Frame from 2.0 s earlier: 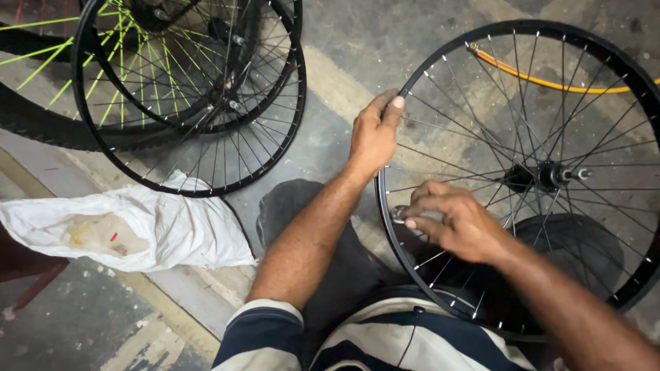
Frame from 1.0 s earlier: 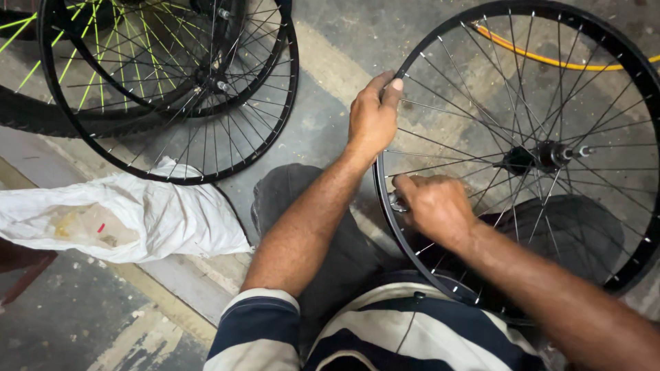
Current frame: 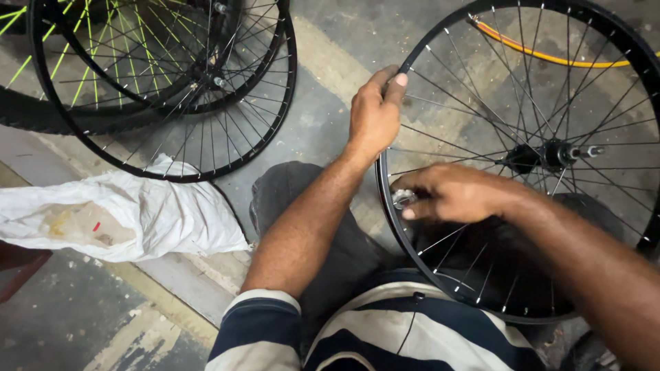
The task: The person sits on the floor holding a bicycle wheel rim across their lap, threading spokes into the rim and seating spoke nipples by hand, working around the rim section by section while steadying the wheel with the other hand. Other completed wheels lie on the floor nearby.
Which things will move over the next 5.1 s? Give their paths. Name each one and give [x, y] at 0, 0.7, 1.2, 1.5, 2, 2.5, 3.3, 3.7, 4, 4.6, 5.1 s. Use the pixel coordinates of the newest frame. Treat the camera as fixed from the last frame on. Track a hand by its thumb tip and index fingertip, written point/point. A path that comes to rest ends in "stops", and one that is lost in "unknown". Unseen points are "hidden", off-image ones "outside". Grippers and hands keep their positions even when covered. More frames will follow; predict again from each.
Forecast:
black spoked bicycle wheel with rear hub: [534, 158] [530, 158] [533, 158] [531, 159] [530, 158] [533, 158] [532, 160] [534, 158] [534, 158] [518, 164] [536, 151]
small round metal spoke wrench: [403, 198] [398, 201] [400, 200] [401, 200] [397, 206] [398, 206] [400, 206] [404, 200] [404, 213] [403, 241] [400, 206]
left hand: [401, 81]/[394, 72] [398, 78]/[392, 71] [402, 76]/[393, 67] [400, 79]/[392, 67] [399, 79]/[392, 69] [401, 80]/[393, 68] [400, 84]/[392, 73] [402, 79]/[394, 70] [401, 79]/[396, 68] [401, 71]/[393, 57] [404, 79]/[396, 62]
right hand: [402, 227]/[393, 207] [405, 209]/[405, 190] [406, 209]/[406, 202] [398, 227]/[391, 209] [406, 204]/[394, 176] [400, 216]/[401, 209] [407, 227]/[405, 205] [406, 222]/[404, 217] [409, 217]/[406, 206] [415, 258]/[414, 243] [403, 214]/[400, 200]

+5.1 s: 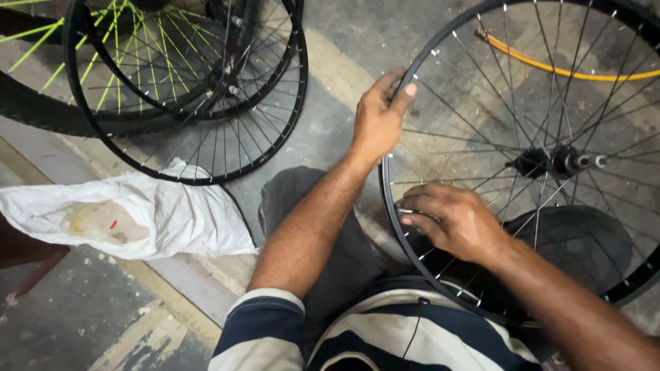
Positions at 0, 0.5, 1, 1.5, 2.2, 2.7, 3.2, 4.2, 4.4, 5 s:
black spoked bicycle wheel with rear hub: [542, 162] [541, 164] [541, 165] [545, 165] [544, 167] [544, 168] [542, 167] [544, 166] [545, 166] [525, 164]
small round metal spoke wrench: [405, 213] [403, 207] [404, 210] [405, 211] [407, 212] [410, 214] [403, 213] [409, 215] [404, 212] [392, 204]
left hand: [411, 90]/[403, 73] [408, 87]/[402, 73] [406, 85]/[403, 74] [411, 86]/[406, 73] [411, 89]/[404, 75] [412, 91]/[404, 77] [409, 92]/[402, 77] [413, 87]/[405, 73] [411, 88]/[403, 74] [394, 94]/[390, 82]
right hand: [408, 221]/[405, 207] [405, 218]/[409, 197] [403, 220]/[401, 200] [405, 225]/[401, 210] [407, 232]/[400, 209] [410, 223]/[402, 208] [408, 221]/[406, 205] [410, 225]/[395, 216] [412, 224]/[412, 207] [405, 216]/[404, 201]

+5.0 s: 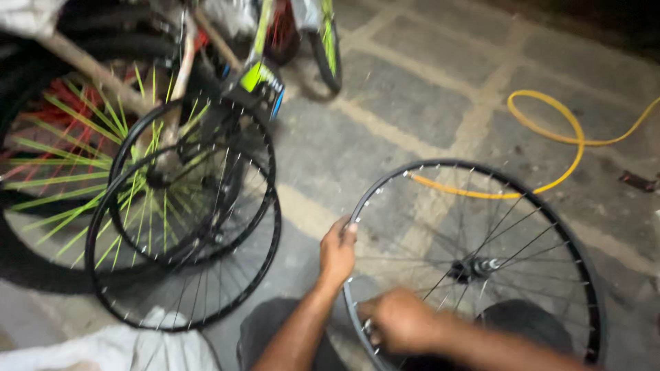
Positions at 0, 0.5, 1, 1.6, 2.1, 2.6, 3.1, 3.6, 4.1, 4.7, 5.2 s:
small round metal spoke wrench: [368, 326] hidden hidden hidden [382, 333] [393, 338] [404, 342] [367, 317] stops
right hand: [383, 337]/[379, 321] [377, 332]/[373, 317] [377, 348]/[376, 337] [382, 337]/[377, 326] [377, 362]/[362, 334] [386, 345]/[380, 333] [405, 357]/[407, 342] [375, 327]/[371, 316] [373, 335]/[377, 315] [373, 327]/[374, 304] [374, 332]/[371, 308]

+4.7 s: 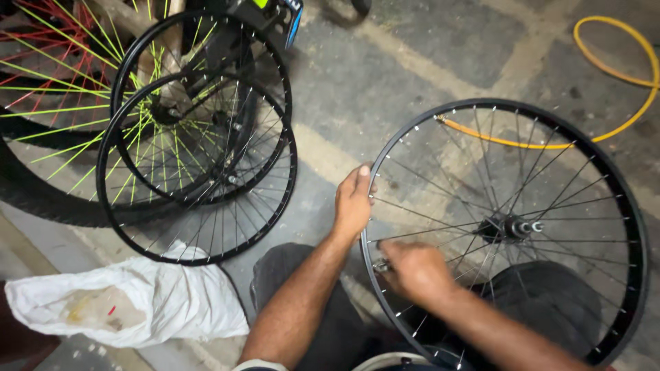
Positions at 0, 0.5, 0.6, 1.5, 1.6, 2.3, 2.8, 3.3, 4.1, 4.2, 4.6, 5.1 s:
small round metal spoke wrench: [382, 266] [383, 265] [386, 264] [387, 263] [389, 268] [388, 272] [386, 271] [389, 266] [398, 312] [396, 303] [388, 269] [387, 270]
left hand: [365, 170]/[374, 166] [369, 168]/[375, 164] [369, 167]/[377, 166] [379, 169]/[375, 162] [382, 172]/[373, 161] [387, 172]/[379, 161] [386, 174]/[377, 163] [385, 175]/[377, 164] [384, 166]/[381, 158] [380, 169]/[376, 160] [372, 163]/[378, 159] [367, 161]/[378, 160]
right hand: [385, 274]/[389, 252] [387, 279]/[386, 257] [384, 281]/[387, 268] [394, 284]/[401, 271] [386, 278]/[393, 249] [399, 281]/[394, 264] [389, 277]/[394, 263] [392, 289]/[399, 283] [407, 328]/[413, 313] [417, 314]/[420, 302] [393, 284]/[391, 268] [388, 278]/[393, 265]

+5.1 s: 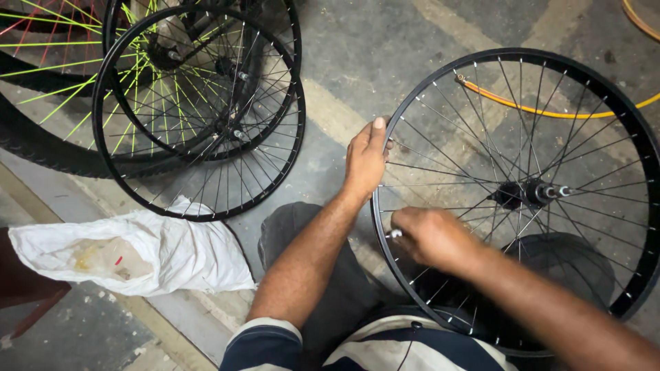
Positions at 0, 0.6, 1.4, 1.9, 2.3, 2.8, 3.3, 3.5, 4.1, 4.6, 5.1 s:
left hand: [380, 121]/[392, 121] [377, 123]/[390, 125] [382, 129]/[381, 124] [388, 130]/[383, 121] [389, 133]/[382, 123] [386, 134]/[380, 125] [388, 131]/[382, 122] [393, 130]/[384, 121] stops
right hand: [394, 242]/[400, 230] [397, 234]/[397, 223] [392, 255]/[389, 232] [392, 240]/[399, 228] [386, 241]/[388, 234] [391, 240]/[394, 232] [403, 245]/[402, 233] [398, 253]/[394, 245] [396, 238]/[389, 229] [402, 261]/[384, 237] [401, 243]/[394, 229]

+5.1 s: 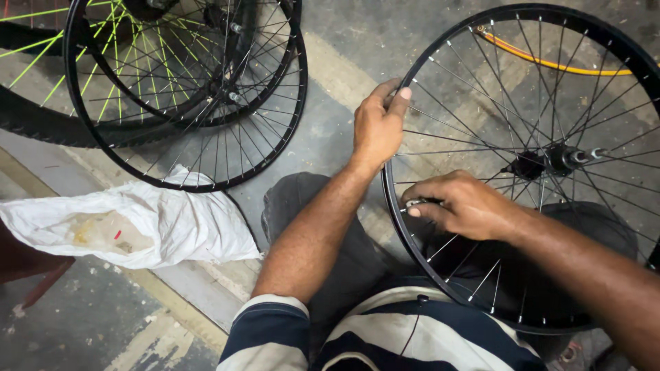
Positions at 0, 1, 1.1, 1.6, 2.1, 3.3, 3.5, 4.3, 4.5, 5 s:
small round metal spoke wrench: [415, 204] hidden hidden [409, 212] [408, 217] [409, 210] [406, 211] [431, 205] [404, 207] [403, 204]
left hand: [408, 92]/[399, 81] [405, 93]/[395, 82] [407, 94]/[399, 83] [408, 94]/[401, 83] [412, 92]/[403, 80] [412, 93]/[407, 80] [412, 93]/[404, 81] [401, 82]/[401, 81] [394, 78]/[404, 94] [394, 79]/[401, 99]
right hand: [411, 214]/[404, 200] [414, 221]/[408, 204] [410, 221]/[412, 206] [407, 226]/[400, 223] [416, 223]/[407, 205] [412, 225]/[411, 224] [412, 223]/[422, 205] [437, 227]/[433, 210] [406, 217]/[406, 203] [409, 218]/[403, 188]

